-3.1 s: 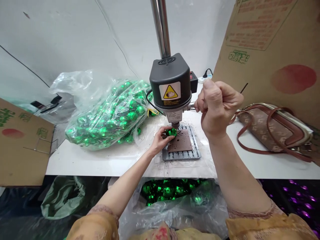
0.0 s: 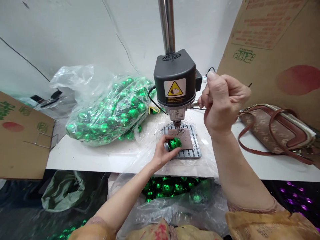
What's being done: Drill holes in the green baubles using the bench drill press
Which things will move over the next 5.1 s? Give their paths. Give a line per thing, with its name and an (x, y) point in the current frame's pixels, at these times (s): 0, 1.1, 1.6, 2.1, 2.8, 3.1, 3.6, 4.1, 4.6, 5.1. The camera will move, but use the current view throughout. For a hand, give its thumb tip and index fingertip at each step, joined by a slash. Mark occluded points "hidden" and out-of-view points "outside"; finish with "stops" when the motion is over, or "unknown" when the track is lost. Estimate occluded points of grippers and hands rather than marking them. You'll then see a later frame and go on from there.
shiny green bauble: hidden hidden (164, 133) (173, 136) (179, 136) (179, 135) (179, 135) (179, 135) (173, 173) (166, 184)
left hand: (180, 148)/(174, 140) (148, 132)/(151, 129) (166, 134)/(164, 126) (177, 138)/(175, 129) (184, 139)/(180, 129) (185, 139)/(180, 129) (185, 139)/(180, 129) (184, 140)/(179, 129) (178, 179)/(178, 164) (165, 188)/(171, 180)
right hand: (210, 71)/(212, 100) (211, 79)/(211, 107) (213, 78)/(211, 107) (213, 79)/(211, 107) (214, 81)/(212, 109) (213, 95)/(215, 118) (209, 108)/(215, 126) unknown

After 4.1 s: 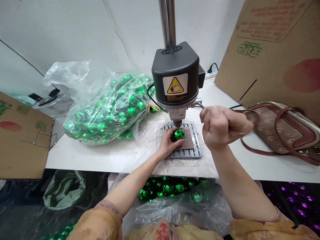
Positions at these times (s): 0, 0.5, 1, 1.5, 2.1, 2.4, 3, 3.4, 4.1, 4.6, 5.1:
shiny green bauble: (179, 135) (173, 174) (166, 186) hidden hidden hidden hidden hidden hidden hidden hidden
shiny green bauble: hidden hidden hidden hidden (154, 117) (158, 126) (175, 133) (180, 136) stops
left hand: (185, 140)/(179, 129) (178, 181)/(179, 165) (164, 189)/(171, 181) (155, 115)/(156, 110) (156, 113)/(156, 111) (155, 123)/(155, 122) (177, 136)/(173, 128) (184, 140)/(178, 129) stops

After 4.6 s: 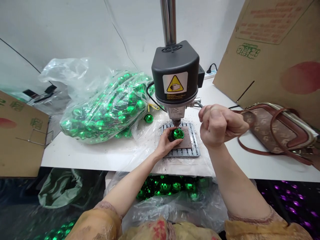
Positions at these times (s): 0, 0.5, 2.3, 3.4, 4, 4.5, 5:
shiny green bauble: (149, 119) (149, 119) hidden (147, 130) (160, 130) (173, 132) (177, 134)
right hand: (210, 110)/(218, 129) (217, 90)/(217, 117) (219, 76)/(226, 110) (217, 82)/(212, 110) (219, 80)/(213, 110) stops

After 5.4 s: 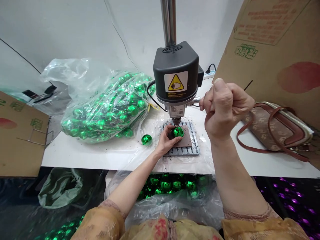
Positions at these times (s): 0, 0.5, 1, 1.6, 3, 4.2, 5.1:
shiny green bauble: (146, 140) (146, 140) (146, 140) (146, 140) (150, 139) (177, 131) (178, 133)
left hand: (183, 137)/(175, 128) (183, 137)/(176, 128) (183, 137)/(176, 128) (183, 137)/(176, 128) (152, 139)/(154, 136) (180, 136)/(176, 126) (182, 138)/(176, 128)
right hand: (219, 81)/(214, 110) (217, 86)/(217, 114) (214, 99)/(217, 120) (206, 116)/(217, 131) (218, 74)/(213, 104) (218, 81)/(204, 101) (216, 94)/(217, 118)

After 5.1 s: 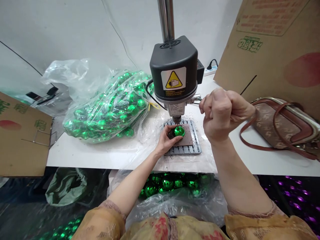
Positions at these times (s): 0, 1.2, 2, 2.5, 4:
left hand: (183, 136)/(177, 127) (184, 136)/(177, 127) (161, 201)/(169, 192) (129, 131)/(120, 127) (144, 110)/(143, 102)
right hand: (216, 91)/(219, 116) (211, 101)/(216, 123) (217, 63)/(214, 96) (214, 67)/(213, 97) (213, 71)/(213, 102)

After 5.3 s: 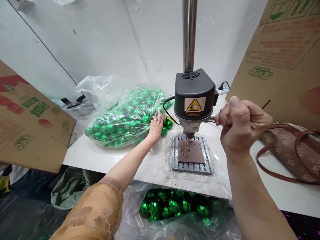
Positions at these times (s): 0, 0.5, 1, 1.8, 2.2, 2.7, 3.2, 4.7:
shiny green bauble: (163, 131) (163, 131) (163, 131) (163, 131) (165, 135) (160, 134) (178, 141) (194, 147)
left hand: (160, 122)/(163, 113) (161, 120)/(165, 112) (164, 119)/(165, 120) (166, 124)/(170, 123) (167, 138)/(168, 133) (164, 136)/(163, 130) (173, 137)/(171, 134) (196, 152)/(190, 140)

